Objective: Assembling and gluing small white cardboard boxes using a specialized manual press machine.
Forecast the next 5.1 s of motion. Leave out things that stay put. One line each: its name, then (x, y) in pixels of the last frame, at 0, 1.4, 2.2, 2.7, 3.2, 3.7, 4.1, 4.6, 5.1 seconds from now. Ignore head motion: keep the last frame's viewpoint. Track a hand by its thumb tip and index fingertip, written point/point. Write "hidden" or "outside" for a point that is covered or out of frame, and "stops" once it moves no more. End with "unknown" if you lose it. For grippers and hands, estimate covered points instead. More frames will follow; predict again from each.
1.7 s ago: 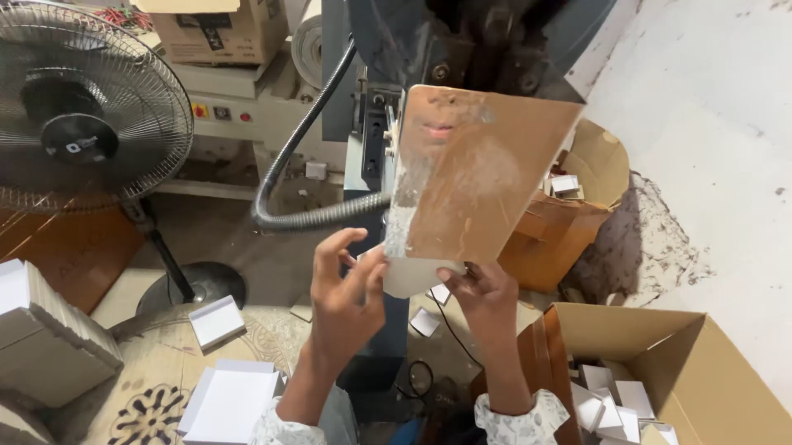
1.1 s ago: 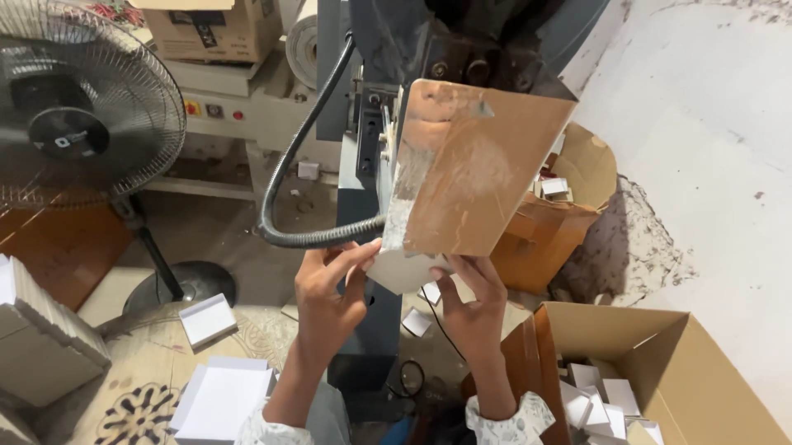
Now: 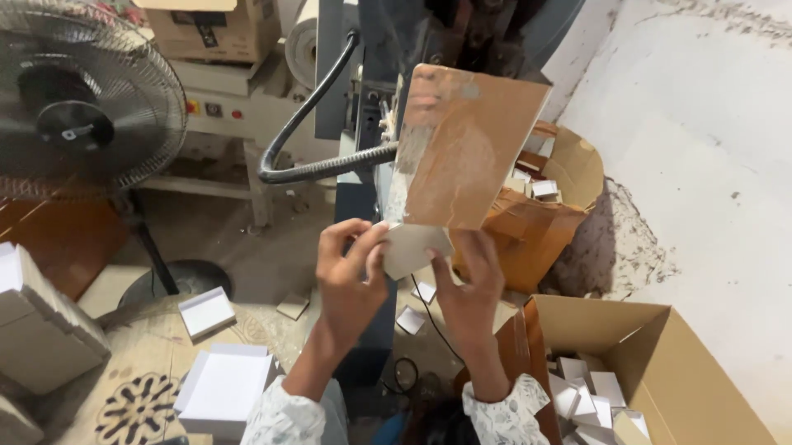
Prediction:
small white cardboard box: (412, 248) (533, 357) hidden hidden hidden hidden hidden hidden hidden
small white cardboard box: (226, 384) (226, 384) (224, 365) (413, 287) (404, 249) (409, 248) (409, 244) (404, 245) (410, 247)
left hand: (380, 254)/(393, 233) (366, 370)/(333, 301) (258, 367)/(250, 374) (381, 293)/(378, 262) (376, 244)/(380, 228) (374, 246)/(382, 223) (374, 251)/(396, 226) (374, 245)/(381, 220) (374, 242)/(382, 220)
right hand: (432, 250)/(450, 221) (517, 411)/(556, 361) (462, 373)/(461, 354) (424, 308)/(443, 274) (431, 253)/(438, 236) (432, 263)/(440, 241) (433, 257)/(442, 238) (428, 253)/(436, 228) (438, 249)/(449, 229)

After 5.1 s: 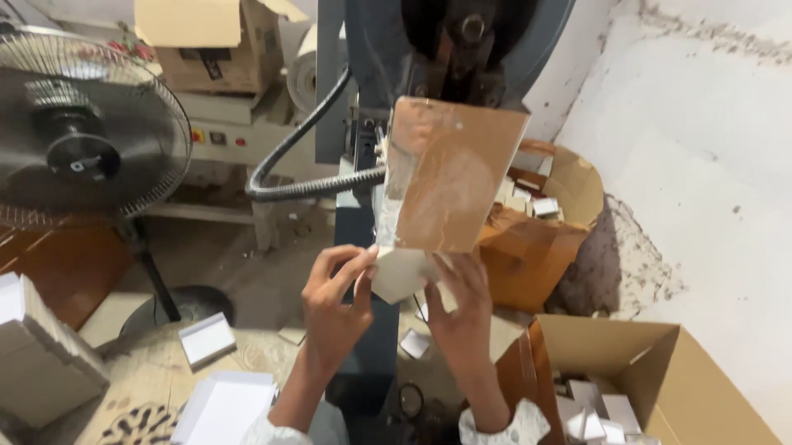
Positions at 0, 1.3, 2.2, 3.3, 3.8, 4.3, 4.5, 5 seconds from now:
small white cardboard box: (401, 273) (486, 396) hidden hidden hidden hidden hidden hidden
small white cardboard box: (228, 409) (228, 409) (404, 294) (396, 279) (418, 270) (407, 276) (415, 273) (400, 276)
left hand: (367, 268)/(373, 247) (379, 428)/(349, 330) (369, 287)/(368, 263) (361, 275)/(368, 252) (390, 283)/(401, 266) (371, 272)/(378, 251) (396, 293)/(421, 276) (366, 274)/(375, 257)
right hand: (432, 274)/(441, 254) outside/(522, 367) (418, 314)/(435, 276) (422, 282)/(428, 260) (437, 285)/(459, 252) (424, 282)/(435, 257) (426, 299)/(434, 271) (420, 283)/(433, 261)

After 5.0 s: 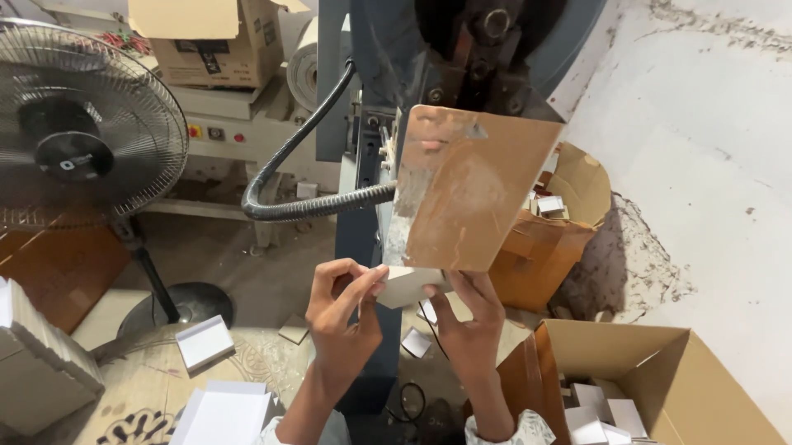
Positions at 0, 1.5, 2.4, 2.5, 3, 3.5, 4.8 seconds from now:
small white cardboard box: (410, 284) (404, 394) outside stops
left hand: (372, 281)/(382, 265) outside/(350, 323) outside outside outside outside (273, 441)/(252, 433)
right hand: (429, 289)/(443, 266) outside/(423, 407) outside outside outside outside outside

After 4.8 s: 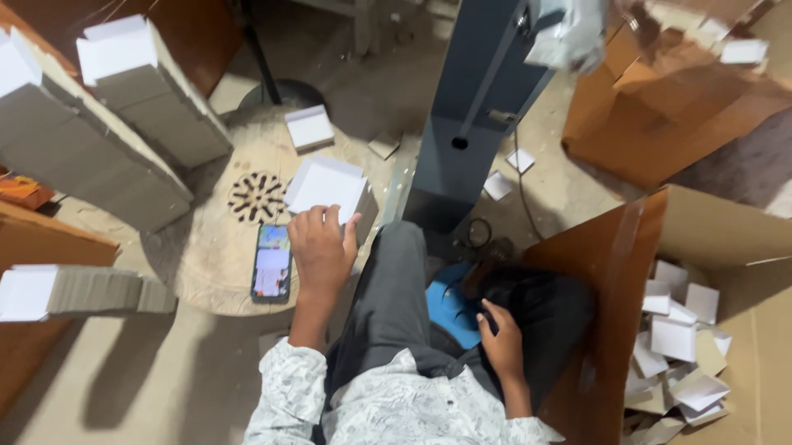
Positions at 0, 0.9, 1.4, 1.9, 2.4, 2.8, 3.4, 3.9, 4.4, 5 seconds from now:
small white cardboard box: (325, 189) (517, 137) (525, 87) (572, 70) (534, 84) (539, 80) (550, 67) (527, 82) (507, 178) (709, 281)
left hand: (351, 217)/(335, 207) (470, 140)/(476, 113) (478, 79)/(505, 44) (515, 87)/(551, 57) (492, 73)/(506, 42) (494, 75)/(509, 44) (515, 83)/(535, 62) (488, 76)/(505, 35) (457, 235)/(475, 106) (389, 209)/(367, 173)
right hand: (480, 314)/(484, 300) (525, 177)/(564, 138) (558, 110)/(576, 85) (573, 115)/(614, 74) (554, 108)/(572, 81) (562, 106)/(596, 70) (550, 112)/(580, 70) (546, 102)/(570, 69) (502, 235)/(500, 227) (636, 325)/(738, 316)

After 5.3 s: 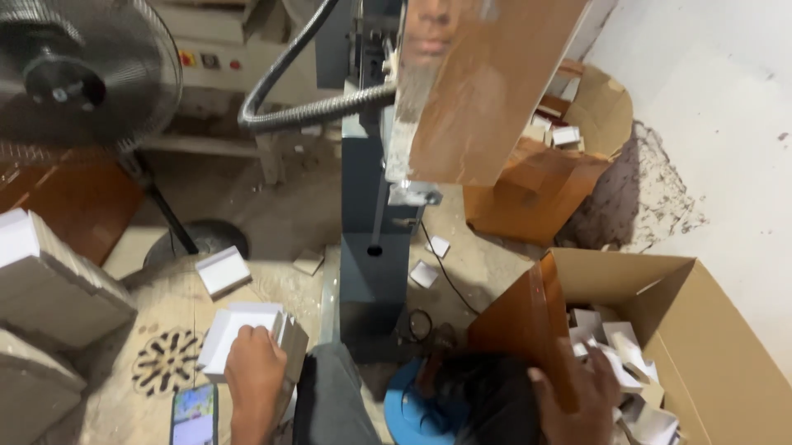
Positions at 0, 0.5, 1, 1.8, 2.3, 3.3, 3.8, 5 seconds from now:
small white cardboard box: (241, 335) (406, 250) (394, 217) (387, 215) (391, 214) (391, 218) (399, 315) hidden
small white cardboard box: hidden (228, 352) (228, 352) (228, 352) (228, 352) (228, 352) (228, 352) (387, 324)
left hand: (271, 335)/(266, 342) (378, 250)/(368, 224) (365, 208)/(370, 185) (360, 215)/(372, 187) (361, 218)/(367, 187) (376, 232)/(352, 186) (373, 369)/(360, 245) (357, 311)/(343, 294)
right hand: (535, 377)/(565, 349) (424, 272)/(441, 234) (432, 222)/(440, 196) (425, 221)/(434, 188) (426, 226)/(430, 195) (421, 226)/(433, 197) (428, 373)/(436, 296) (399, 338)/(410, 293)

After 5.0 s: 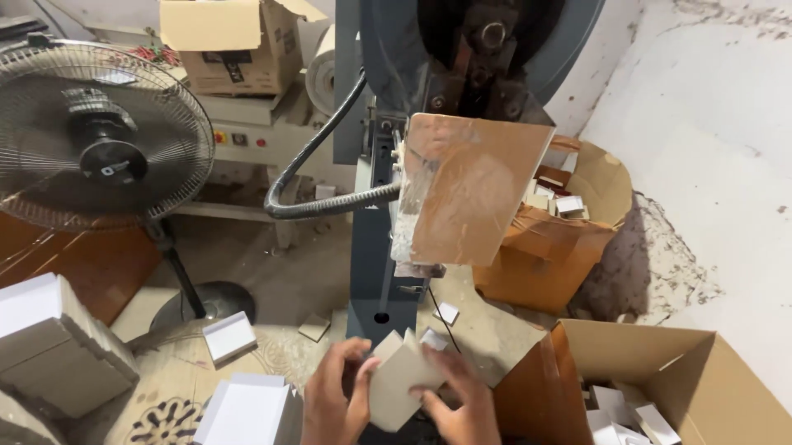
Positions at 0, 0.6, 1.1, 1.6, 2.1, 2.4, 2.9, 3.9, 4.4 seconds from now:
small white cardboard box: (403, 378) (419, 286) (420, 273) (436, 271) (418, 274) (407, 307) (412, 302) (437, 278) (414, 275)
left hand: (373, 363)/(361, 345) (387, 277)/(391, 258) (388, 268)/(392, 246) (413, 279)/(426, 266) (384, 282)/(388, 259) (368, 322)/(373, 299) (370, 311)/(377, 294) (400, 283)/(416, 267) (379, 272)/(388, 247)
right hand: (414, 394)/(425, 347) (445, 286)/(453, 266) (448, 283)/(453, 256) (449, 291)/(451, 261) (439, 280)/(450, 252) (438, 271)/(452, 248) (477, 263)/(471, 247) (462, 286)/(475, 255) (444, 275)/(452, 251)

